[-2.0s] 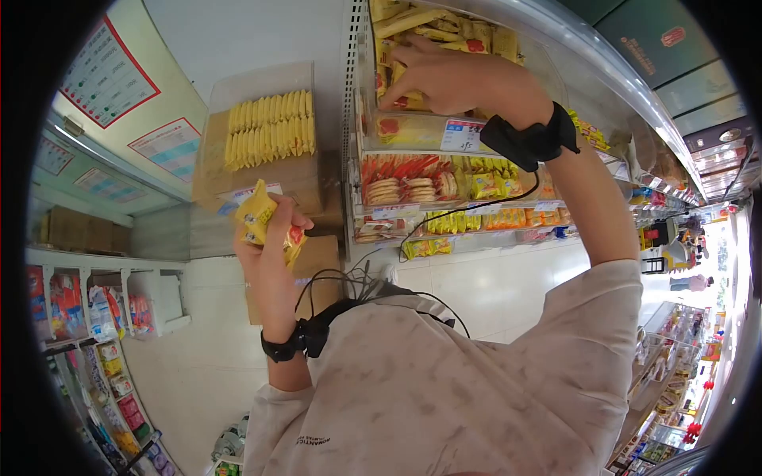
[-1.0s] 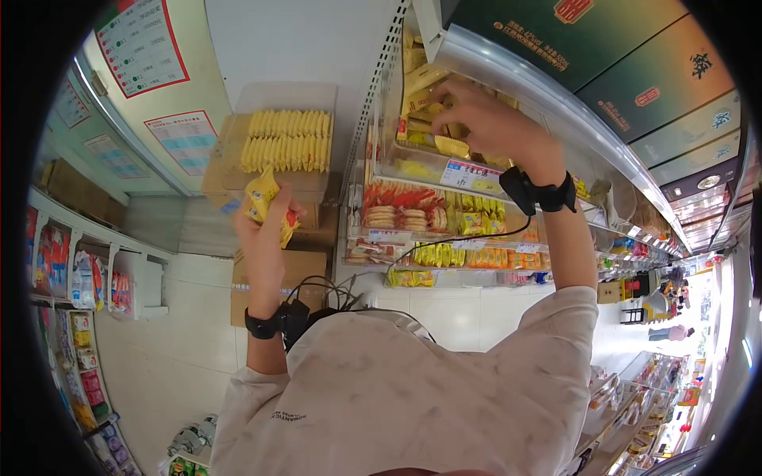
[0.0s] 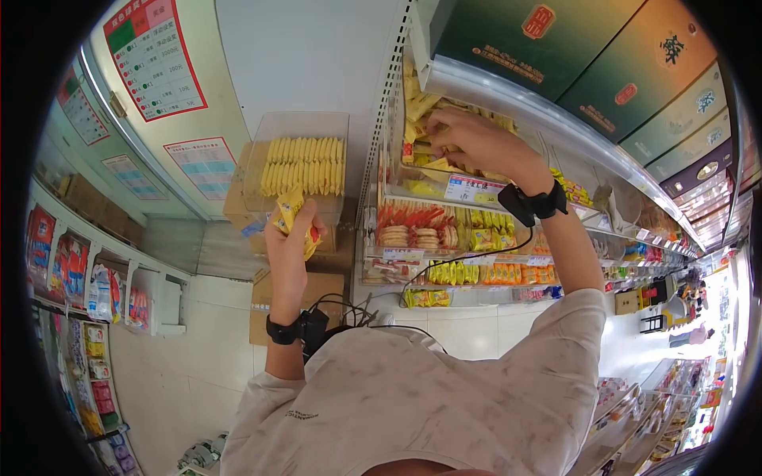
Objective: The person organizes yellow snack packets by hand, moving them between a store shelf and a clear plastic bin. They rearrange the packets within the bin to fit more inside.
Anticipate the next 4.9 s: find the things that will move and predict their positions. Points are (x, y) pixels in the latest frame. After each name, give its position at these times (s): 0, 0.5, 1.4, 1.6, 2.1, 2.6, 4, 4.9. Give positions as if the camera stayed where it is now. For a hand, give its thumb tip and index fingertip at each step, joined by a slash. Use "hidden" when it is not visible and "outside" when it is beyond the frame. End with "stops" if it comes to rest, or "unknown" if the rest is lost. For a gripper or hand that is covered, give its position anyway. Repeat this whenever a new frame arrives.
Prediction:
bunch of yellow snack packets: (296, 220) (327, 221) (345, 238) (339, 247) (301, 267) (257, 278) (325, 237) (243, 235)
pair of yellow snack packets: (442, 161) (483, 123) (375, 254) (369, 264) (324, 281) (273, 278) (336, 238) (252, 235)
yellow snack packet: hidden hidden hidden hidden hidden hidden (405, 217) (263, 226)
left hand: (309, 204)/(311, 206) (330, 197)/(343, 209) (339, 221)/(363, 226) (350, 238)/(361, 231) (297, 257)/(313, 241) (257, 278)/(258, 250) (318, 229)/(318, 213) (252, 235)/(246, 211)
right hand: (446, 156)/(447, 151) (465, 116)/(467, 101) (394, 236)/(397, 223) (376, 241)/(378, 222) (308, 263)/(309, 242) (382, 225)/(387, 200) (438, 240)/(438, 228) (272, 252)/(271, 215)

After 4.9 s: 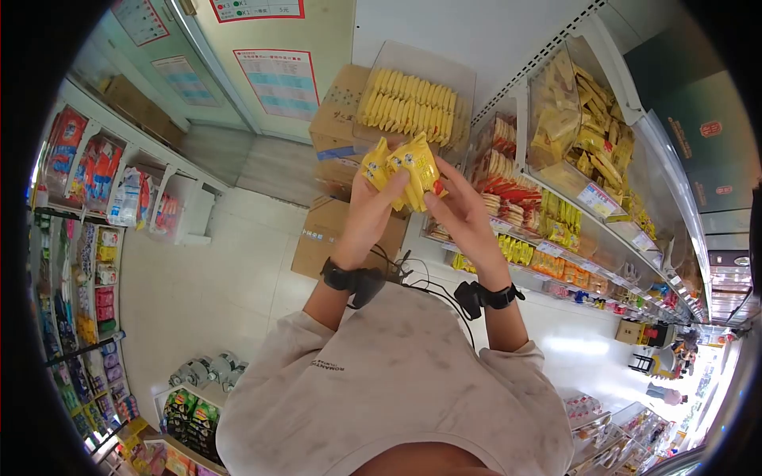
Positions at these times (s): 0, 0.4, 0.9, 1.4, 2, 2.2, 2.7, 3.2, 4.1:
bunch of yellow snack packets: (388, 170) (392, 161) (394, 149) (400, 105) (396, 106) (403, 113) (400, 121) (390, 120) (386, 125)
pair of yellow snack packets: (400, 174) (398, 162) (395, 150) (404, 106) (401, 108) (408, 114) hidden hidden hidden
yellow snack packet: (418, 168) (409, 162) (398, 153) (409, 107) (409, 112) (416, 117) hidden hidden hidden
left hand: (404, 174)/(391, 143) (405, 158)/(381, 145) (383, 141)/(382, 126) (420, 116)/(400, 108) (405, 98)/(401, 100) (396, 101)/(388, 103) (390, 116)/(383, 116) (384, 118)/(385, 111) (385, 132)/(371, 121)
right hand: (427, 200)/(429, 159) (418, 189)/(421, 156) (397, 167)/(393, 140) (386, 126)/(411, 107) (394, 119)/(408, 105) (400, 120)/(412, 112) (397, 130)/(403, 128) (377, 126)/(407, 110) (388, 136)/(394, 134)

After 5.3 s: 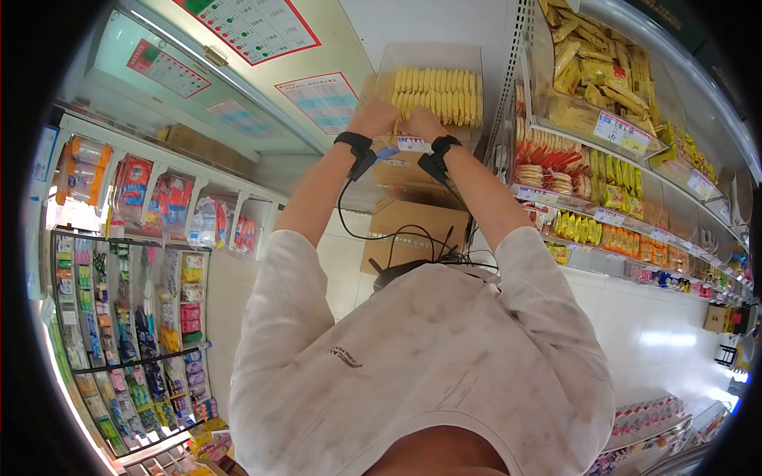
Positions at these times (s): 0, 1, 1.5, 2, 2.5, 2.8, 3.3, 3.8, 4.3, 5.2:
left hand: (387, 119)/(387, 120) (393, 117)/(394, 114) (396, 125)/(394, 121) (391, 122)/(389, 123) (393, 122)/(393, 122) (393, 142)/(395, 141) (398, 144)/(402, 139) (399, 143)/(403, 129) (400, 146)/(408, 133) (406, 146)/(405, 129)
right hand: (399, 129)/(412, 125) (414, 130)/(421, 124) (408, 135)/(414, 129) (413, 132)/(419, 128) (409, 127)/(416, 122) (415, 126)/(425, 119) (406, 131)/(413, 125) (413, 125)/(420, 124) (425, 131)/(431, 128) (410, 129)/(419, 127)

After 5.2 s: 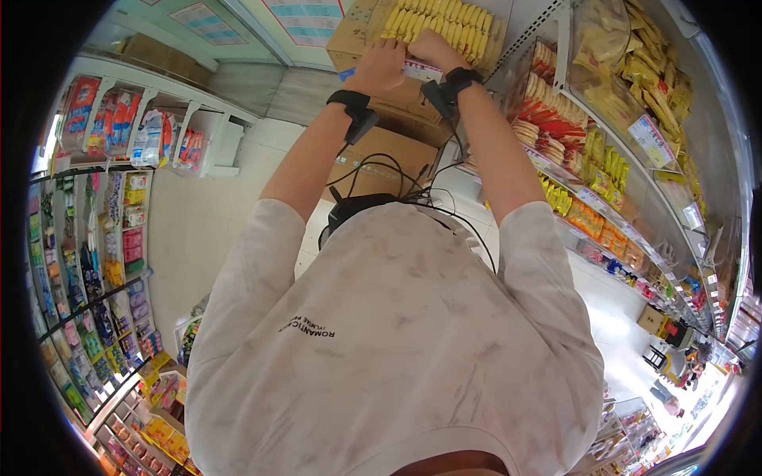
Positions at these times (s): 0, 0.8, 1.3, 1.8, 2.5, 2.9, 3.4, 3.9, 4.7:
yellow snack packet: hidden hidden hidden hidden (664, 93) (683, 86) (550, 60) (472, 59) (439, 63)
yellow snack packet: hidden hidden hidden hidden hidden (682, 107) (588, 105) (486, 74) (508, 76)
yellow snack packet: hidden hidden hidden hidden hidden (665, 102) (558, 115) (478, 110) (496, 128)
left hand: (397, 67)/(401, 49) (395, 66)/(395, 59) (401, 66)/(413, 55) (397, 73)/(411, 51) (388, 59)/(425, 37) (418, 68)/(449, 51) (528, 108)/(537, 52) (463, 56)/(472, 41) (443, 59)/(440, 43)
right hand: (407, 50)/(416, 50) (417, 55)/(424, 57) (415, 60)/(418, 58) (670, 148)/(673, 124) (662, 110)/(674, 97) (676, 99)/(692, 89) (575, 110)/(601, 75) (479, 93)/(505, 52) (509, 100)/(514, 87)

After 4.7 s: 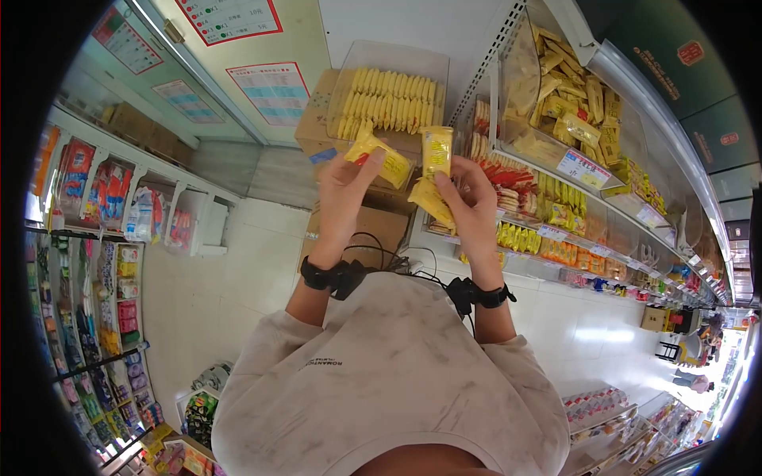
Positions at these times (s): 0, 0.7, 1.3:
yellow snack packet: (380, 158) (391, 174) (360, 168)
yellow snack packet: (437, 156) (409, 173) (373, 174)
yellow snack packet: (433, 203) (416, 215) (431, 197)
left hand: (381, 156)/(379, 140) (398, 172)/(399, 151) (389, 160)/(379, 133)
right hand: (440, 178)/(444, 164) (417, 193)/(425, 180) (449, 174)/(427, 179)

